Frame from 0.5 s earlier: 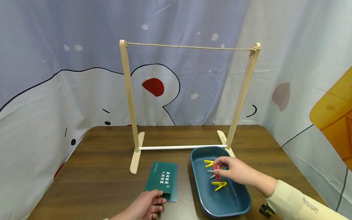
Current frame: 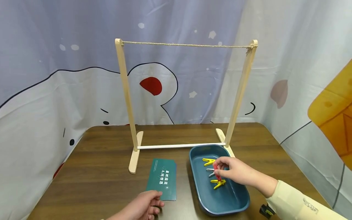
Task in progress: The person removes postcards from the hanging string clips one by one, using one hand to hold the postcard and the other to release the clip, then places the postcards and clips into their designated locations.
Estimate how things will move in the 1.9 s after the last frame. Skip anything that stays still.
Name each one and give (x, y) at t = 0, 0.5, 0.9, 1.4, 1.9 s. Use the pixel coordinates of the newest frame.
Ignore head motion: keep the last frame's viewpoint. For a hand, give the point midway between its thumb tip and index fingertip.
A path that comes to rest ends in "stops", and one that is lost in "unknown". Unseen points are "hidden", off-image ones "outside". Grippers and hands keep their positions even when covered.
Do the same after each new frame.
red clothespin: (217, 172) (218, 176) (221, 187) (221, 193) (222, 196)
left hand: (161, 194) (153, 177) (157, 185) (159, 189) (159, 190)
right hand: (211, 168) (212, 176) (216, 188) (217, 197) (216, 197)

